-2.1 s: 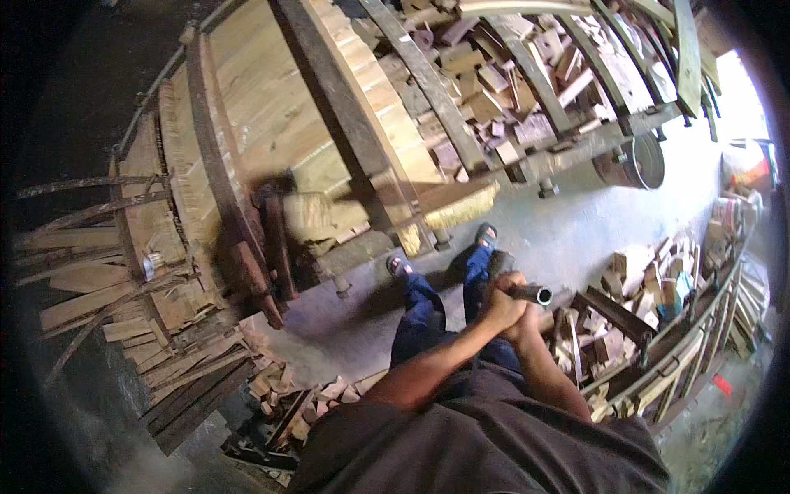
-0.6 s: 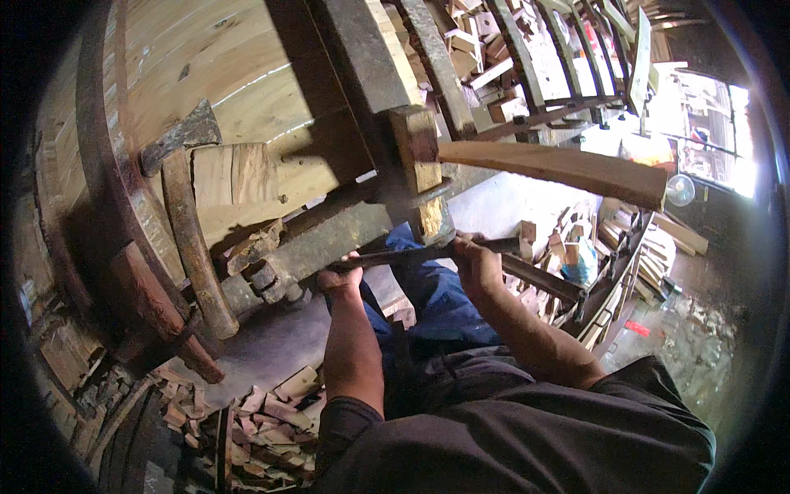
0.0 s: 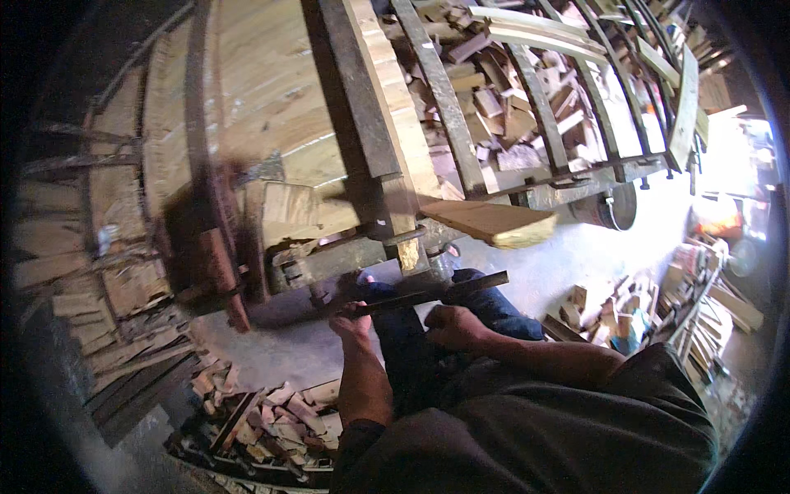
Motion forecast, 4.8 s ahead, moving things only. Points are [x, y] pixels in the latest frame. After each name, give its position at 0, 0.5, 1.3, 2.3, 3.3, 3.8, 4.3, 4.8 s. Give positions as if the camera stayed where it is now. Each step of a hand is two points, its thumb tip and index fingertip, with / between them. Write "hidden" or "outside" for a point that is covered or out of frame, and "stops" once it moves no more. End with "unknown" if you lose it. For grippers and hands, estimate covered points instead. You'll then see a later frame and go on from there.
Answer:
T-handle socket wrench: [426, 295] [426, 289] [417, 289] [433, 310] [249, 367] [231, 356] [245, 353] [237, 358]
left hand: [330, 302]/[338, 305] [318, 324]/[324, 306] [302, 354]/[305, 329] [402, 342]/[409, 359] [192, 383]/[202, 395] [179, 360]/[186, 369] [182, 366]/[190, 378] [169, 389]/[179, 394]
right hand: [427, 337]/[430, 323] [364, 322]/[346, 315] [375, 352]/[343, 356] [445, 274]/[439, 273] [271, 338]/[271, 326] [257, 335]/[258, 322] [278, 330]/[280, 323] [256, 294]/[259, 276]

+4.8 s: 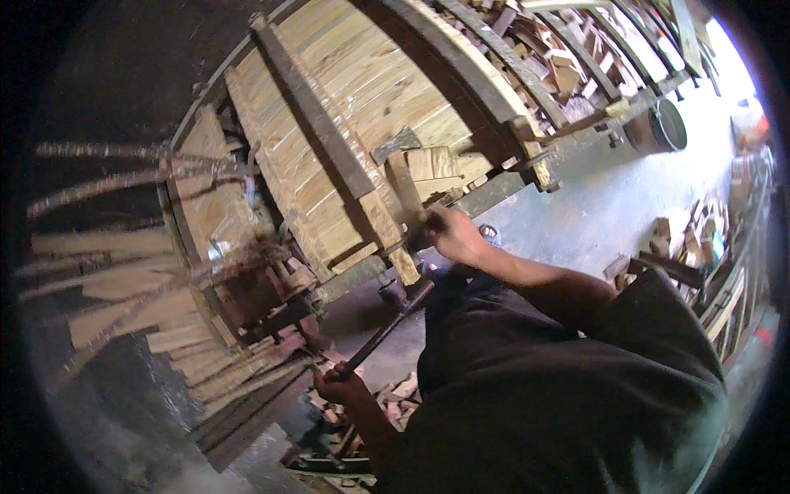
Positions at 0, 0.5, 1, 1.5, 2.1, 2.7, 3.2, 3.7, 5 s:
T-handle socket wrench: [389, 326] [392, 321] [362, 364] [277, 325] [341, 267] [327, 252] stops
wooden-handled hatchet: [405, 185] [405, 164] [463, 139] [468, 136] [464, 135] [485, 164] [495, 195] [480, 197] [473, 196]
square wooden block: [431, 164] [431, 164] [431, 164] [401, 143] [385, 141] stops
small splintered wood shim: hidden hidden hidden hidden [451, 198] [451, 198] [447, 201] [444, 203] [435, 202]
left hand: [314, 373]/[326, 376] [343, 350]/[352, 348] [345, 360]/[354, 372] [242, 381]/[260, 383] [372, 321]/[367, 318] [413, 260]/[414, 242] [438, 217]/[432, 190] [440, 215]/[433, 193] [426, 215]/[406, 191]
right hand: [425, 238]/[422, 224] [398, 194]/[413, 172] [477, 155]/[471, 131] [423, 153]/[412, 113] [501, 180]/[492, 157] [493, 218]/[500, 194] [486, 248]/[497, 236] [490, 248]/[503, 235] [503, 239]/[506, 223]

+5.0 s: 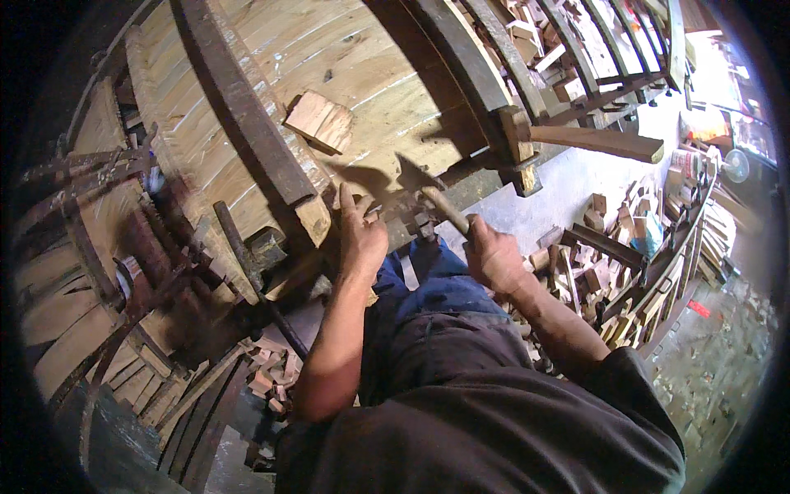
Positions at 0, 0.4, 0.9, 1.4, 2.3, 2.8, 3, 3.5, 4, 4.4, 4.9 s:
wooden-handled hatchet: [434, 195] [420, 212] [435, 199] [430, 200] [611, 9] [434, 77] [436, 186] [453, 137] [456, 146] stops
left hand: [374, 219]/[345, 185] [373, 215]/[340, 185] [375, 214]/[341, 184] [349, 263]/[320, 231] [351, 322]/[345, 307] [367, 315]/[361, 300] [371, 311]/[367, 297] [364, 328]/[361, 314] [371, 346]/[369, 337] [363, 359]/[360, 358] [352, 379]/[350, 374]
right hand: [468, 245]/[473, 228] [478, 239]/[474, 222] [478, 238]/[479, 219] [478, 230]/[478, 213] [468, 194]/[467, 163] [463, 205]/[470, 166] [495, 217]/[492, 192] [499, 215]/[501, 195] [466, 232]/[458, 226] [419, 192]/[407, 190] [407, 200]/[398, 201]

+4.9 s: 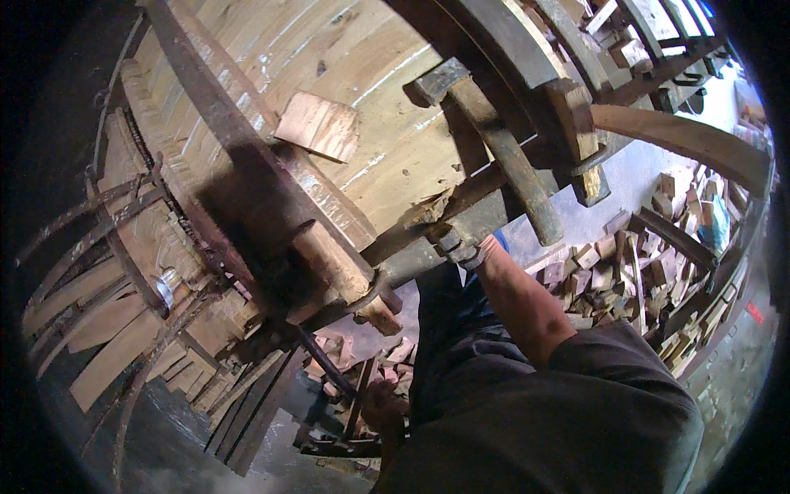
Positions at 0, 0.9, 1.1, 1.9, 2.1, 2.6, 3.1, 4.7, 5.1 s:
T-handle socket wrench: [296, 331] [251, 297] [368, 363] [466, 276] [473, 278] [496, 280] [483, 286] [535, 293] [510, 271]
left hand: [384, 388]/[384, 382] [304, 370]/[292, 363] [337, 395]/[322, 389] [407, 311]/[396, 298] [413, 303]/[406, 293] [455, 256]/[450, 251] [416, 320]/[406, 315] [612, 284]/[608, 277] [589, 261]/[589, 253]
right hand: [453, 194]/[443, 194] [365, 375]/[357, 346] [365, 415]/[348, 354] [486, 271]/[476, 249] [487, 286]/[478, 249] [481, 291]/[501, 253] [501, 275]/[496, 263] [617, 267]/[614, 257] [621, 229]/[619, 215]

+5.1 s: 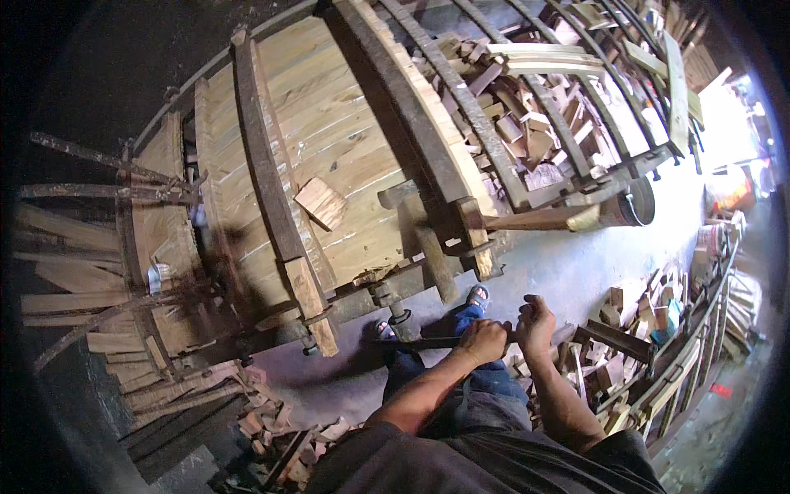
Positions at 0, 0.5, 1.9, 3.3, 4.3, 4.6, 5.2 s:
T-handle socket wrench: [434, 343] [427, 340] [393, 365] [417, 353] [402, 347] [397, 346] [379, 348]
left hand: [502, 339]/[503, 333] [466, 333]/[455, 326] [340, 375]/[348, 373] [357, 337]/[359, 338] [332, 344]/[338, 344] [313, 362]/[321, 360] [293, 382]/[304, 382]
right hand: [528, 310]/[526, 300] [500, 290]/[496, 292] [429, 334]/[414, 330] [412, 351]/[422, 329] [420, 344]/[417, 338] [383, 373]/[380, 363] [370, 375]/[368, 359]

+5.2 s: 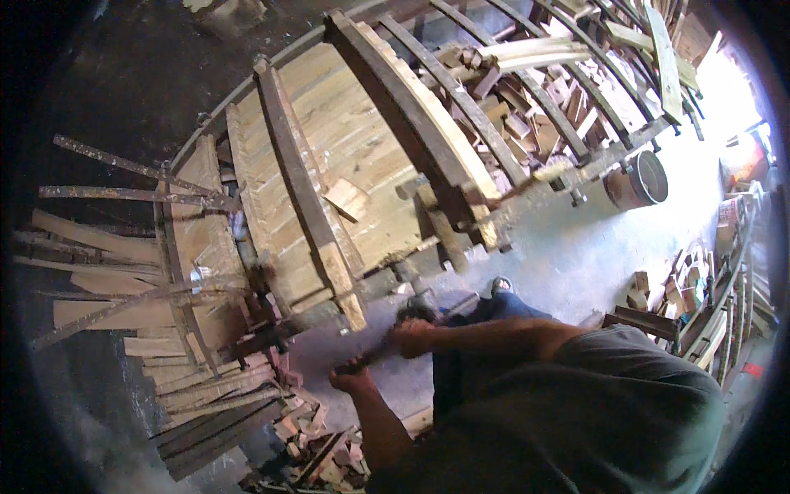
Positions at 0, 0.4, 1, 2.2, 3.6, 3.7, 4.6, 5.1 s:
T-handle socket wrench: [407, 331] [434, 322] [414, 338] [426, 330] [429, 340] [434, 340] [452, 338] [451, 337]
left hand: [328, 369]/[338, 367] [346, 363]/[351, 363] [324, 381]/[332, 374] [403, 369]/[410, 373] [356, 352]/[361, 348] [361, 348]/[371, 345] [392, 345]/[396, 340] [390, 339]/[393, 336]
right hand: [399, 353]/[397, 341] [388, 370]/[384, 370] [376, 388]/[367, 387] [436, 321]/[433, 327] [453, 315]/[446, 315] [449, 318]/[443, 316] [447, 322]/[452, 313] [444, 323]/[448, 309]

